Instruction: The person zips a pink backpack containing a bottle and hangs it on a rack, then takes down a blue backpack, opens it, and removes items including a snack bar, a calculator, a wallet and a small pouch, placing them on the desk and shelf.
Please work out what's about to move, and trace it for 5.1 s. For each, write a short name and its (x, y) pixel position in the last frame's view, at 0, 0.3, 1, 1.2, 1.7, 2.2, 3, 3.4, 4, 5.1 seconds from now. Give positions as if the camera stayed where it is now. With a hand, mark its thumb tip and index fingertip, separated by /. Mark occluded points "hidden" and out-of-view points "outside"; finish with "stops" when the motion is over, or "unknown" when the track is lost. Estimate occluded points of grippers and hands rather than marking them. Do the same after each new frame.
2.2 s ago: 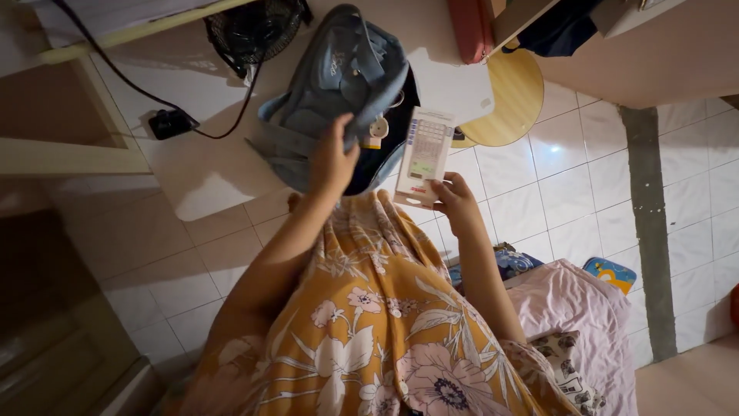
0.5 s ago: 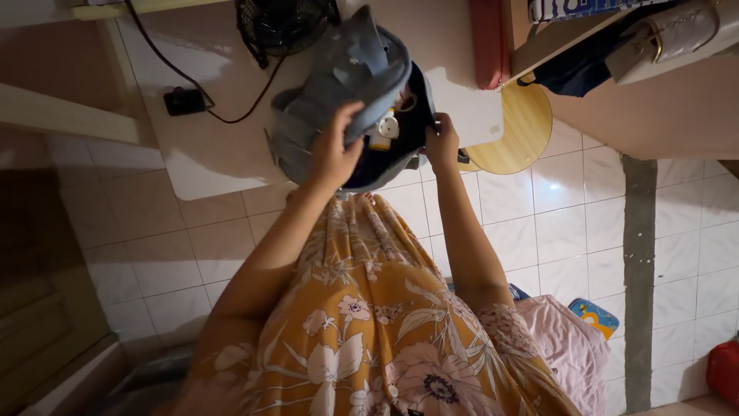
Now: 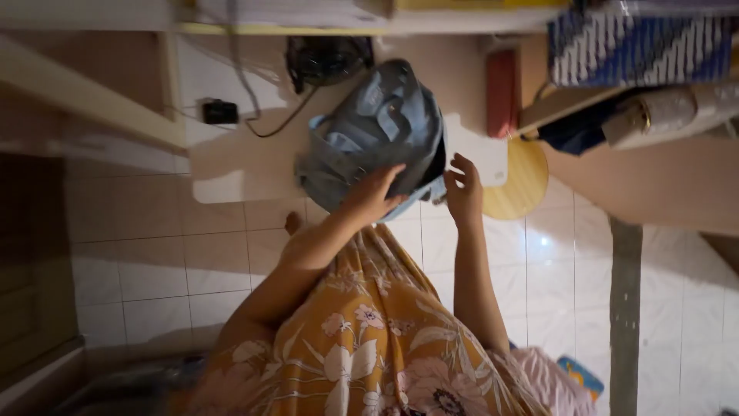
blue backpack: (375, 139) (346, 136) (346, 136) (346, 136) (346, 136) (346, 136) (395, 154) (389, 150) (389, 147) (376, 157)
clear perfume bottle with black cap: hidden hidden outside outside outside (392, 179) (451, 223) (403, 181) hidden hidden
left hand: (409, 196)/(404, 164) (339, 168)/(338, 152) (185, 135)/(193, 133) (180, 135)/(186, 132) (190, 134)/(187, 113) (329, 202)/(337, 174) (376, 193)/(401, 182) (350, 181)/(374, 154) (350, 175)/(374, 148) (369, 200)/(385, 177)
right hand: (447, 172)/(456, 154) (398, 132)/(397, 123) outside outside outside (378, 193)/(420, 154) (450, 225)/(465, 215) (407, 181)/(421, 177) (415, 134)/(426, 141) (436, 173)/(435, 167)

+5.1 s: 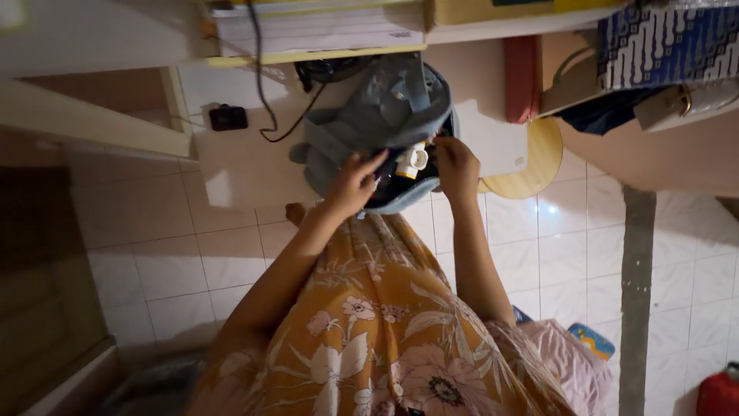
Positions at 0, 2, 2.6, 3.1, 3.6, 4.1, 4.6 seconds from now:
black zip case: hidden outside (447, 199) (445, 197) (377, 155) (397, 130) hidden
left hand: (373, 177)/(389, 153) (259, 159)/(253, 85) (429, 204)/(421, 154) (393, 184)/(392, 154) (347, 153)/(332, 124) (353, 158)/(339, 123) (371, 163)/(365, 125)
right hand: (441, 147)/(440, 141) outside (470, 221)/(470, 187) (456, 207)/(459, 187) (379, 162)/(390, 141) (379, 127)/(398, 116) (368, 150)/(372, 137)

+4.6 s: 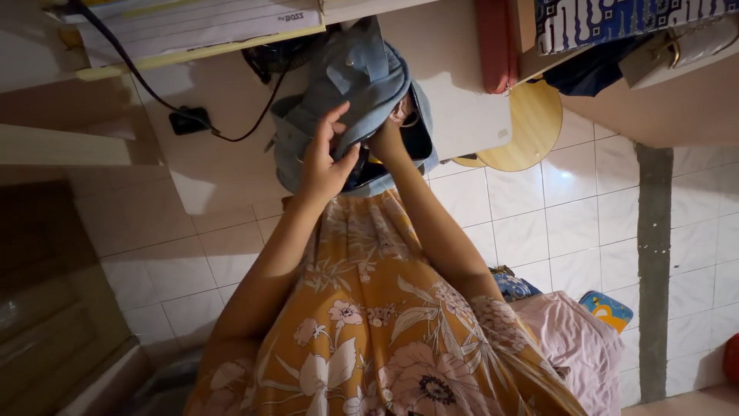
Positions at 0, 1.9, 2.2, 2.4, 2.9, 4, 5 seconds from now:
blue backpack: (352, 110) (189, 180) (189, 180) (189, 180) (189, 180) (376, 104) (369, 120)
black floral pouch: hidden hidden hidden (214, 174) (404, 159) hidden hidden
left hand: (359, 145)/(347, 105) (151, 165)/(155, 145) (134, 181)/(148, 128) (128, 183)/(204, 127) (380, 179)/(382, 143) (348, 162)/(332, 125) (374, 175)/(363, 139)

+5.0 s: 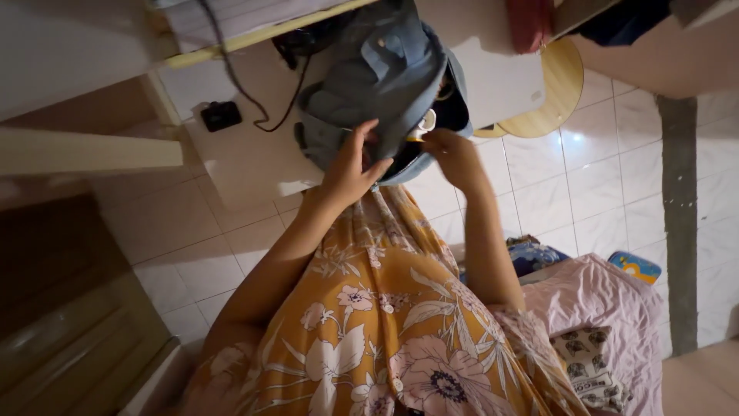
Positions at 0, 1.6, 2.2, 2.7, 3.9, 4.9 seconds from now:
blue backpack: (381, 98) (341, 114) (341, 114) (395, 97) (382, 98) (396, 109)
coiled white cable: hidden hidden (402, 150) (483, 148) hidden hidden
left hand: (388, 161)/(374, 124) (207, 170)/(208, 152) (399, 166)/(400, 145) (419, 149)/(419, 125) (408, 127)/(406, 110) (265, 170)/(267, 148)
right hand: (427, 147)/(425, 142) outside (404, 173)/(406, 139) (478, 160)/(480, 153) (454, 122)/(461, 111) unknown

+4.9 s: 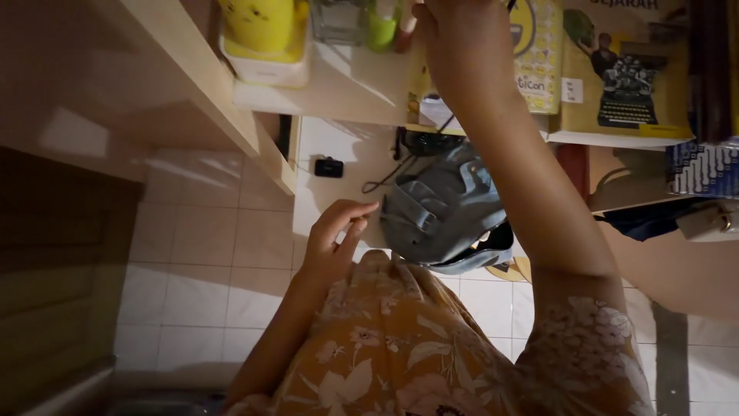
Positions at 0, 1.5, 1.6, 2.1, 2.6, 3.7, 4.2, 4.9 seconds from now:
blue backpack: (448, 210) (448, 210) (448, 210) (448, 210) (448, 210) (456, 198) (450, 196) (453, 213)
peach lip gloss tube: hidden (367, 188) (375, 188) (476, 246) hidden hidden hidden hidden
small green spray bottle: (382, 25) (416, 48) (432, 76) (486, 260) (496, 275) (464, 226) hidden hidden
left hand: (364, 219)/(373, 204) (370, 205)/(370, 183) (379, 205)/(378, 181) (459, 254)/(468, 245) (482, 270)/(476, 250) (455, 230)/(470, 214) (452, 239)/(475, 222) (428, 235)/(444, 225)

